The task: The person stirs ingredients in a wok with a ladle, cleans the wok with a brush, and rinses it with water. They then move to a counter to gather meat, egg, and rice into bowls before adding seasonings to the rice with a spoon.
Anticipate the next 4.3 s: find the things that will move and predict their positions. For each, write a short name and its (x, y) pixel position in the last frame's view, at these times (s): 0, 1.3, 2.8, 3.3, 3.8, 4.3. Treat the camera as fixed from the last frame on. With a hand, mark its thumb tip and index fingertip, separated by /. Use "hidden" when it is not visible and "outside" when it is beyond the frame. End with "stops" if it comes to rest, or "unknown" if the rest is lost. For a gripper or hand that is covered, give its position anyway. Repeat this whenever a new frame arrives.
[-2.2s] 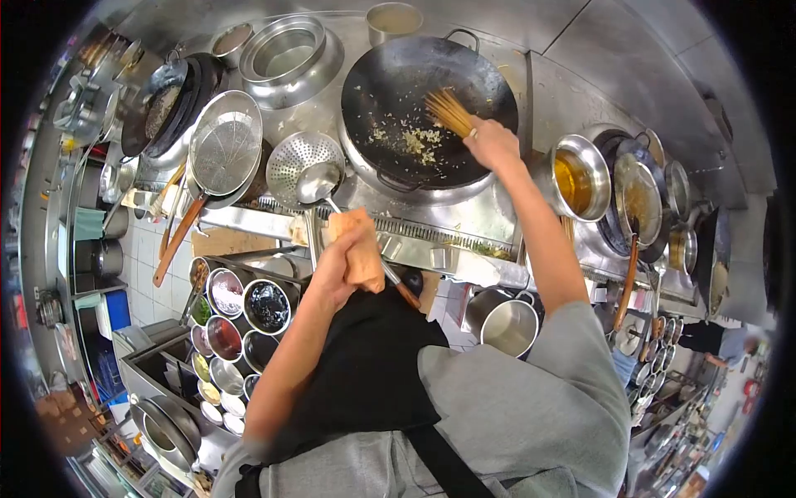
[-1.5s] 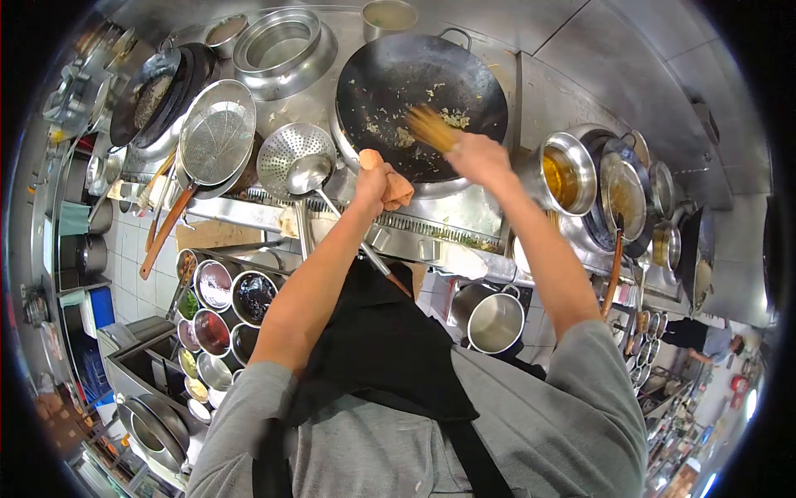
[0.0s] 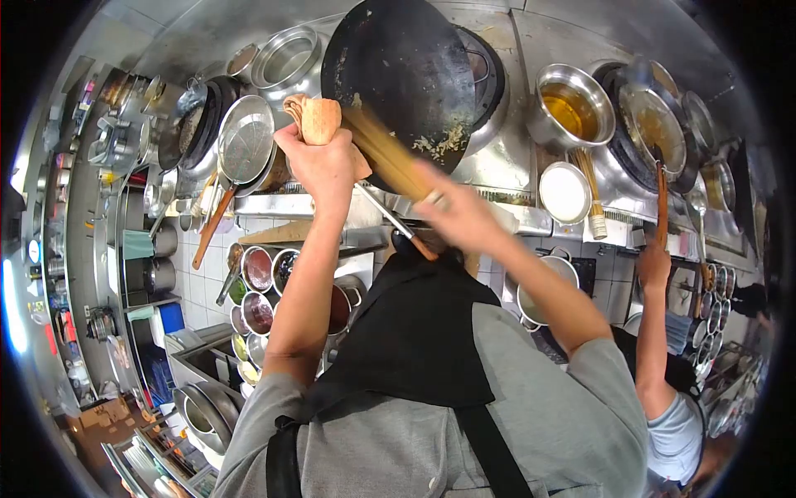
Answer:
black wok: (398, 93) (392, 95) (419, 77) stops
bamboo wok brush: (392, 159) (439, 131) (516, 181) stops
folded orange cloth: (320, 124) (302, 112) hidden (302, 332) (379, 279) (436, 173)
long steel ladle: (379, 209) (379, 209) (381, 175) (547, 239) (608, 161) (608, 159)
left hand: (337, 130)/(302, 126) (320, 118)/(283, 119) (348, 210)/(370, 197) (355, 404)/(352, 388) (376, 327)/(401, 297) (440, 202)/(434, 162)
right hand: (429, 202)/(433, 163) (455, 181)/(462, 143) (437, 312)/(437, 307) (493, 330)/(508, 317) (593, 221)/(593, 215) (620, 219)/(615, 209)

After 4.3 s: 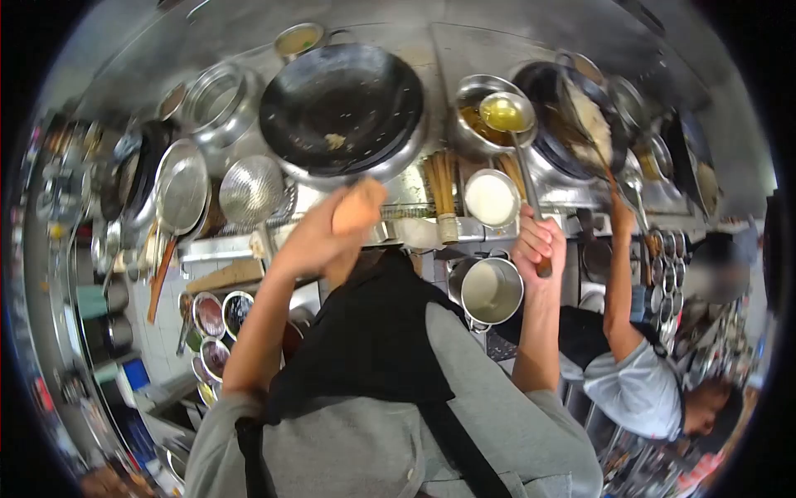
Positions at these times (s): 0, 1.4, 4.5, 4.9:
folded orange cloth: (357, 208) (325, 231) (294, 254) (294, 254)
long steel ladle: (522, 168) (351, 159) (351, 159) (358, 121)
left hand: (363, 235)/(355, 198) (322, 234)/(309, 222) unknown
right hand: (542, 220)/(535, 213) (374, 347)/(361, 339) unknown

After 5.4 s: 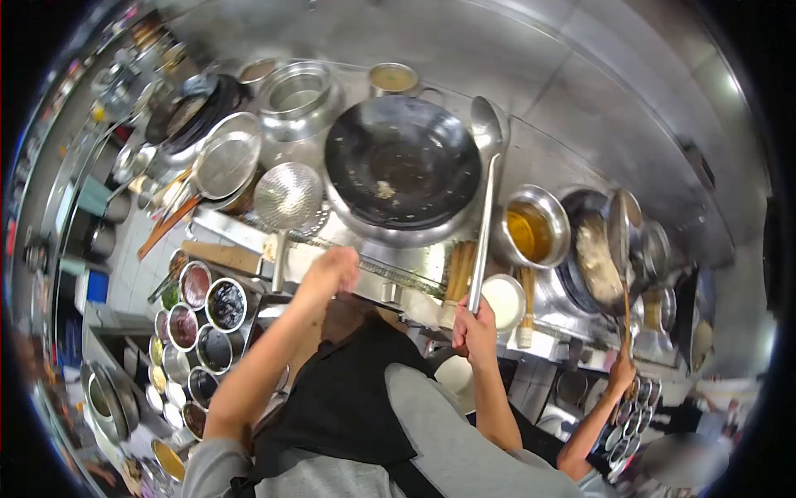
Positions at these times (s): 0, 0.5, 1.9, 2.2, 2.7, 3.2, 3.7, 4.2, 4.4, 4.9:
long steel ladle: (488, 199) (540, 282) (281, 199) (140, 404) (158, 493) (165, 497) outside outside outside outside
left hand: (354, 258)/(356, 258) (367, 212)/(368, 222) (224, 472)/(227, 458) outside/(206, 493) outside outside outside outside outside outside
right hand: (460, 308)/(463, 306) (512, 334)/(513, 329) (362, 261)/(356, 261) (205, 428)/(203, 425) (181, 496)/(181, 491) (173, 474)/(176, 473) outside outside outside outside

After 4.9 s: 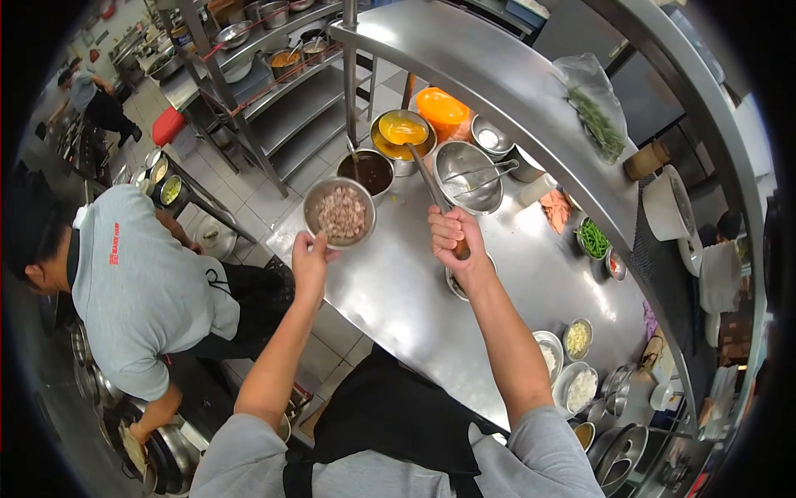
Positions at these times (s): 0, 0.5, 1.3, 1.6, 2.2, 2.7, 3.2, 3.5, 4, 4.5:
long steel ladle: (425, 174) (509, 238) outside outside outside outside outside outside outside (499, 373)
small steel meat bowl: (340, 213) (445, 132) outside outside outside outside outside outside (511, 494) (456, 381)
left hand: (324, 233)/(319, 243) (430, 153)/(427, 147) outside outside outside outside outside outside (493, 495)/(487, 493) (438, 394)/(433, 394)
right hand: (449, 215)/(444, 210) (528, 345)/(521, 333) outside outside outside outside outside outside outside (498, 438)/(493, 431)

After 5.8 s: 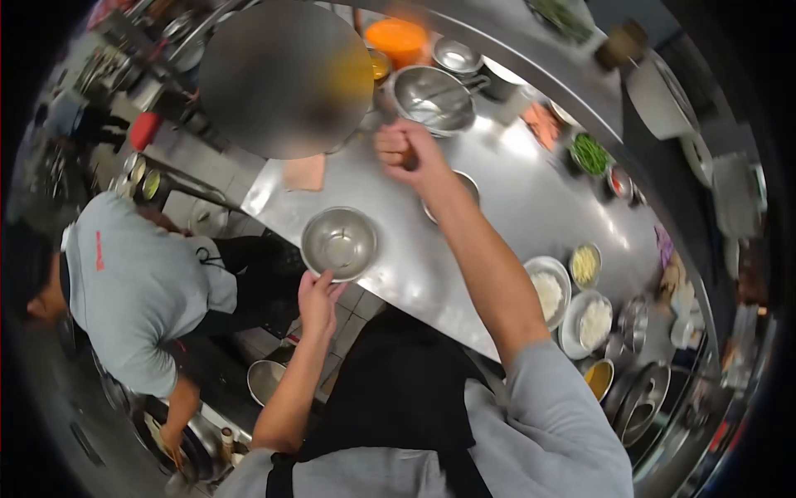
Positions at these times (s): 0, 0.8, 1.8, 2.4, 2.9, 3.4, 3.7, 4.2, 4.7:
long steel ladle: (377, 110) (475, 165) outside outside stops
small steel meat bowl: (340, 244) (387, 65) outside outside outside (467, 300) (482, 289) stops
left hand: (328, 264)/(326, 267) (372, 81)/(376, 80) outside outside outside (452, 297)/(453, 289) (486, 329)/(478, 326) (547, 364)/(545, 352) (518, 317)/(515, 318)
right hand: (390, 125)/(403, 130) (501, 248)/(492, 233) outside outside (328, 444)/(328, 441) (357, 450)/(358, 448) (381, 445)/(382, 443) (414, 440)/(414, 438) (494, 429)/(497, 425)

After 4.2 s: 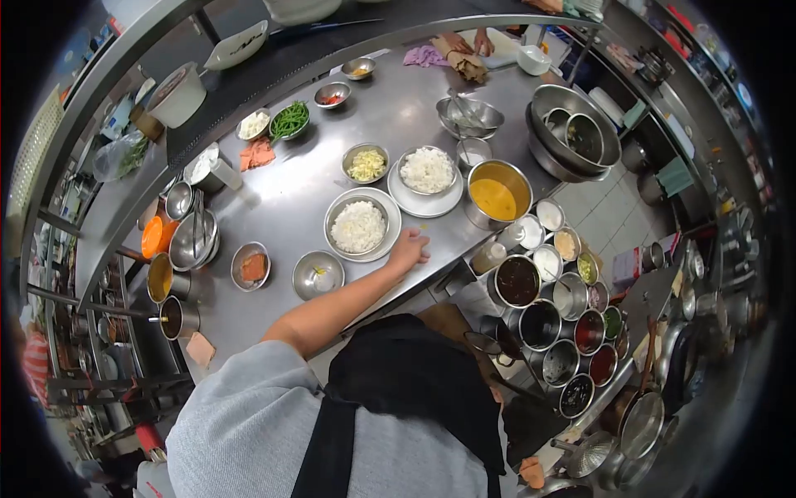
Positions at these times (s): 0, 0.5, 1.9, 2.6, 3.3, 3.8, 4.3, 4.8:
steel bowl of rice: (358, 225) (357, 226) (498, 302) (513, 293) (485, 274) (488, 264) (510, 285) (511, 289)
small seasoning spoon: hidden hidden (564, 278) (558, 259) hidden hidden hidden (560, 270)
left hand: (423, 241)/(418, 237) (367, 252)/(371, 254) (487, 332)/(485, 319) (497, 311)/(495, 301) (475, 295)/(475, 294) (472, 283)/(475, 280) (491, 306)/(491, 305) (493, 303)/(495, 296)
right hand: (487, 390)/(486, 389) (479, 321)/(479, 315) (574, 301)/(581, 295) (566, 264)/(561, 264) (565, 380)/(556, 386) (433, 469)/(441, 479) (417, 469)/(428, 477) (561, 375)/(564, 364)

